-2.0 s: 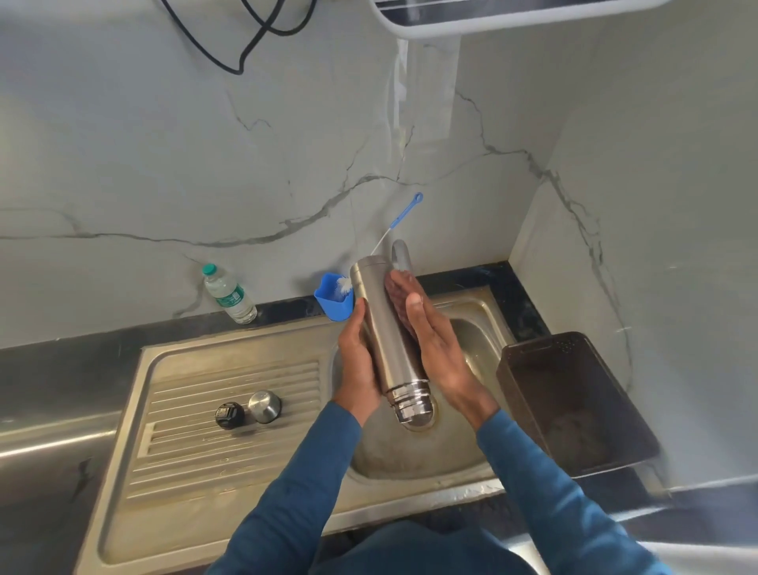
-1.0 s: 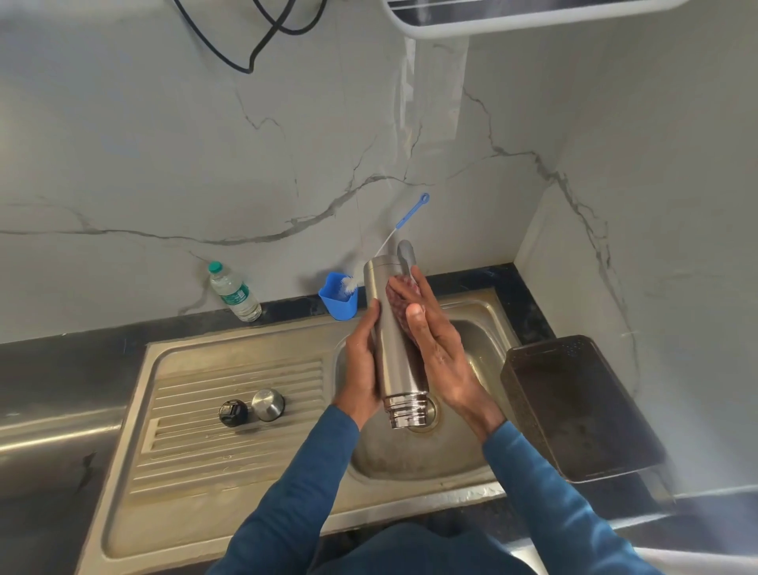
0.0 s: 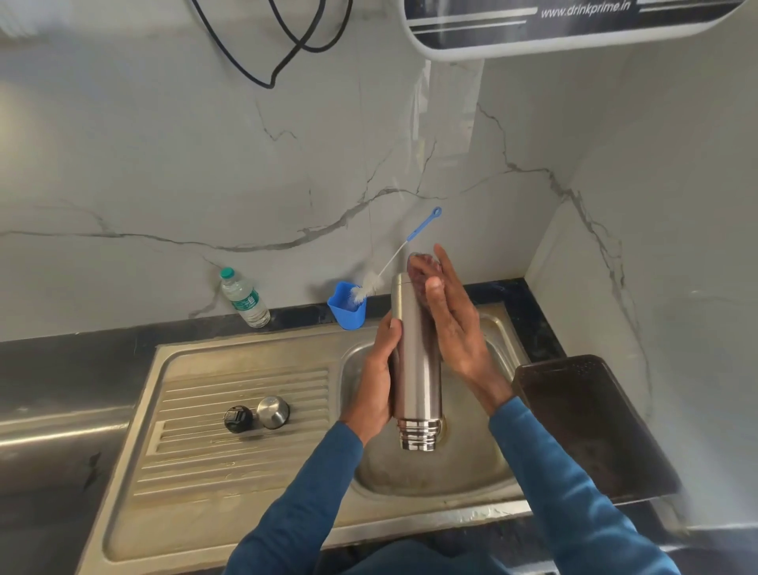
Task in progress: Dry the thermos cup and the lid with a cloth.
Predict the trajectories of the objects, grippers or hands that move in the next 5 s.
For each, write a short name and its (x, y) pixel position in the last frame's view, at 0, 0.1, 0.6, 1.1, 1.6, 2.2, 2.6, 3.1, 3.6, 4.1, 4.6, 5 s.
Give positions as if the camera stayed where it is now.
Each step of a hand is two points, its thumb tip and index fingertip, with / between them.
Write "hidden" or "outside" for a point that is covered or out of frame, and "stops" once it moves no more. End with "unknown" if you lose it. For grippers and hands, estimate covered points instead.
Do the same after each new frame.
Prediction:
stainless steel thermos: (417, 359) (417, 359) (386, 341) (411, 357) (373, 343) (401, 356) (401, 358) (371, 333) (424, 369) (419, 365) (391, 342) (391, 343)
red checkered cloth: (422, 277) (428, 278) (407, 354) (414, 283) (392, 358) (405, 296) (409, 285) (409, 375) (425, 306) (425, 295) (405, 368) (406, 378)
left hand: (400, 322)/(412, 318) (399, 320)/(415, 320) (380, 302)/(398, 316) (399, 317)/(411, 312) (356, 302)/(390, 321) (379, 314)/(407, 313) (386, 308)/(411, 307) (346, 291)/(380, 305) (404, 315)/(442, 319) (405, 309)/(431, 314) (365, 299)/(401, 317) (361, 310)/(394, 324)
right hand: (429, 283)/(422, 259) (438, 271)/(426, 252) (419, 365)/(403, 333) (424, 288)/(412, 261) (402, 370)/(383, 344) (413, 307)/(400, 278) (417, 286)/(399, 265) (419, 378)/(395, 351) (434, 314)/(419, 288) (437, 289)/(426, 267) (420, 374)/(392, 361) (416, 390)/(391, 368)

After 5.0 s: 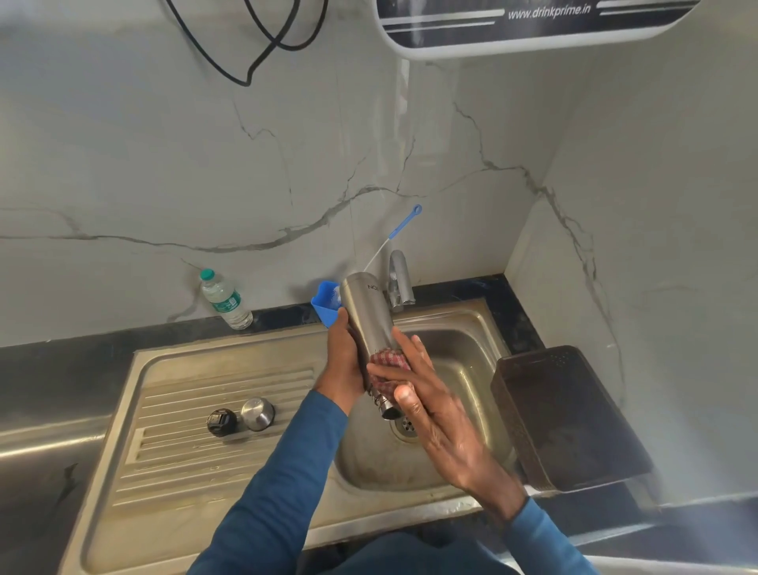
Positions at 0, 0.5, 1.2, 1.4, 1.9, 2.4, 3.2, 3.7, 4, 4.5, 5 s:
stainless steel thermos: (374, 339) (392, 358) (381, 349) (367, 339) (410, 358) (388, 367) (383, 380) (396, 359) (396, 356) (397, 365) (393, 352)
red checkered cloth: (388, 371) (390, 302) (384, 317) (384, 348) (411, 286) (450, 306) (432, 322) (413, 314) (419, 300) (411, 316) (443, 333)
left hand: (344, 307)/(377, 321) (370, 299)/(408, 303) (350, 300)/(395, 308) (339, 287)/(391, 307) (404, 307)/(418, 305) (417, 363)/(389, 324) (430, 358)/(408, 326) (435, 361)/(413, 332) (432, 358)/(407, 315) (437, 370)/(416, 324) (437, 352)/(403, 328)
right hand: (399, 383)/(374, 362) (387, 315)/(376, 287) (388, 324)/(375, 301) (392, 361)/(374, 333) (419, 289)/(407, 265) (488, 284)/(445, 287) (420, 335)/(418, 304) (390, 335)/(398, 309) (393, 293)/(409, 318) (408, 292)/(407, 328) (451, 291)/(426, 304)

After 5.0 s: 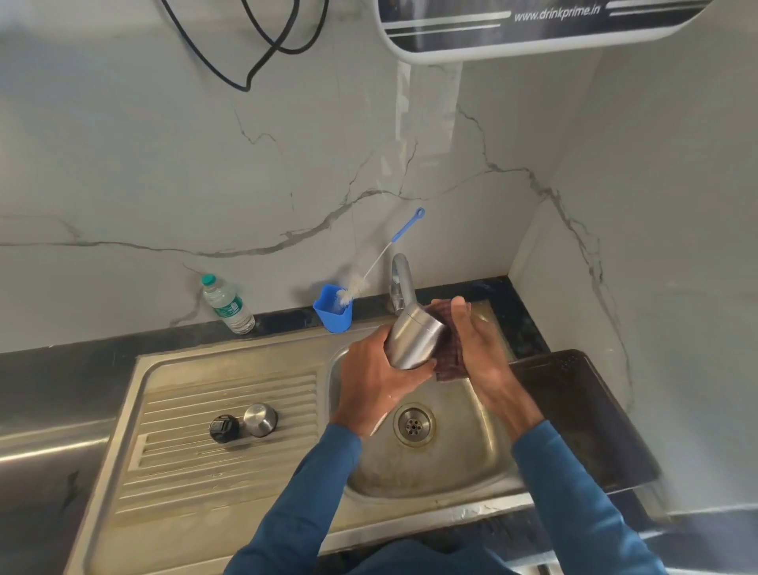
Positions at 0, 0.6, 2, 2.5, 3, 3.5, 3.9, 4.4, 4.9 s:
stainless steel thermos: (397, 359) (393, 363) (415, 375) (390, 373) (382, 340) (394, 333) (414, 352) (399, 358) (406, 367)
red checkered cloth: (448, 340) (425, 320) (428, 309) (434, 306) (434, 404) (481, 357) (495, 316) (444, 310) (456, 319)
left hand: (442, 360)/(406, 335) (431, 356)/(398, 354) (451, 390)/(433, 350) (431, 374)/(415, 341) (383, 305)/(387, 305) (338, 309)/(357, 307) (410, 408)/(407, 359) (432, 359)/(413, 326) (436, 378)/(423, 334)
right hand: (456, 298)/(430, 310) (417, 331)/(423, 298) (436, 307)/(415, 307) (443, 306)/(421, 302) (433, 349)/(406, 354) (454, 344)/(462, 333) (459, 313)/(476, 293) (430, 318)/(435, 290) (485, 283)/(433, 298)

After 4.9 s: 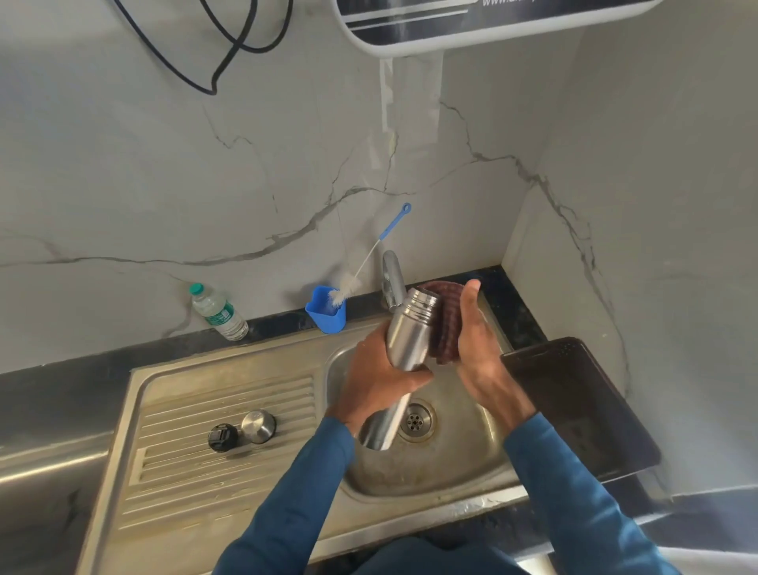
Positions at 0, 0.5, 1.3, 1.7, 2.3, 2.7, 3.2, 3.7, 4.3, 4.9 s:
stainless steel thermos: (399, 368) (407, 387) (394, 396) (392, 396) (389, 376) (390, 376) (393, 378) (375, 369) (393, 376) (381, 379)
red checkered cloth: (445, 317) (437, 316) (416, 320) (408, 319) (428, 305) (436, 333) (436, 316) (398, 314) (434, 305) (427, 332)
left hand: (430, 377)/(414, 333) (431, 403)/(419, 367) (424, 408)/(413, 381) (425, 394)/(411, 379) (424, 373)/(413, 356) (421, 388)/(406, 362) (419, 398)/(406, 363) (398, 382)/(378, 359) (419, 378)/(410, 359) (419, 386)/(403, 359)
right hand: (472, 279)/(422, 296) (476, 276)/(418, 316) (388, 310)/(406, 334) (402, 332)/(402, 302) (423, 314)/(428, 291) (457, 302)/(425, 305) (456, 288)/(431, 302) (397, 314)/(392, 318) (441, 310)/(439, 292) (445, 314)/(425, 320)

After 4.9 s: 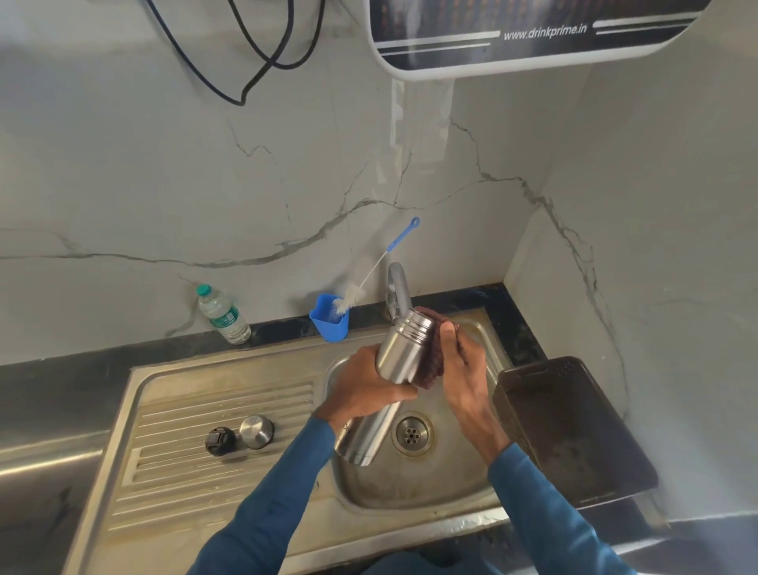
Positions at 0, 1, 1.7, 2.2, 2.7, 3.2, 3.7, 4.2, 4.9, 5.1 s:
stainless steel thermos: (385, 388) (361, 417) (298, 388) (273, 385) (262, 399) (274, 412) stops
red checkered cloth: (432, 344) (404, 348) (373, 411) (334, 415) (336, 431) (322, 436) (328, 441) (361, 437) (440, 388) (447, 385)
steel cup lid: (256, 432) (256, 432) hidden hidden hidden hidden (262, 439) (316, 442) (411, 392) (400, 374)
left hand: (422, 397)/(407, 369) (384, 436)/(378, 404) (328, 383)/(316, 373) (304, 401)/(275, 367) (290, 421)/(271, 384) (289, 445)/(276, 405) (258, 444)/(261, 427) (326, 462)/(317, 428) (415, 387)/(401, 405) (389, 363)/(397, 371)
right hand: (451, 327)/(431, 332) (409, 340)/(403, 345) (374, 361)/(364, 379) (321, 373)/(324, 384) (329, 388)/(331, 403) (319, 393)/(320, 407) (326, 397)/(326, 412) (352, 427)/(362, 414) (430, 382)/(441, 362) (445, 374)/(455, 358)

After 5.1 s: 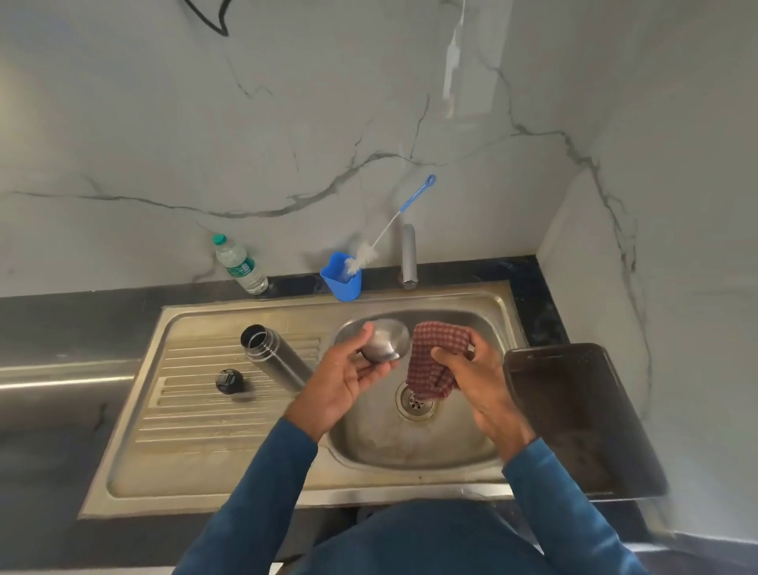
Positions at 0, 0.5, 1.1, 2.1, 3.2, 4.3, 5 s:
red checkered cloth: (435, 358) (456, 351) (446, 322) (442, 319) (429, 306) (446, 299) (457, 301)
steel cup lid: (386, 340) (411, 336) (407, 316) (413, 320) (419, 323) (427, 323) (428, 308)
left hand: (374, 328)/(386, 337) (408, 341)/(418, 336) (400, 315)/(411, 314) (409, 325)/(407, 316) (428, 343)/(409, 302) (428, 350)/(402, 292) (430, 332)/(413, 282)
right hand: (436, 346)/(447, 331) (458, 345)/(464, 326) (448, 335)/(448, 298) (444, 333)/(442, 299) (445, 319)/(424, 284) (445, 297)/(427, 289) (419, 319)/(432, 279)

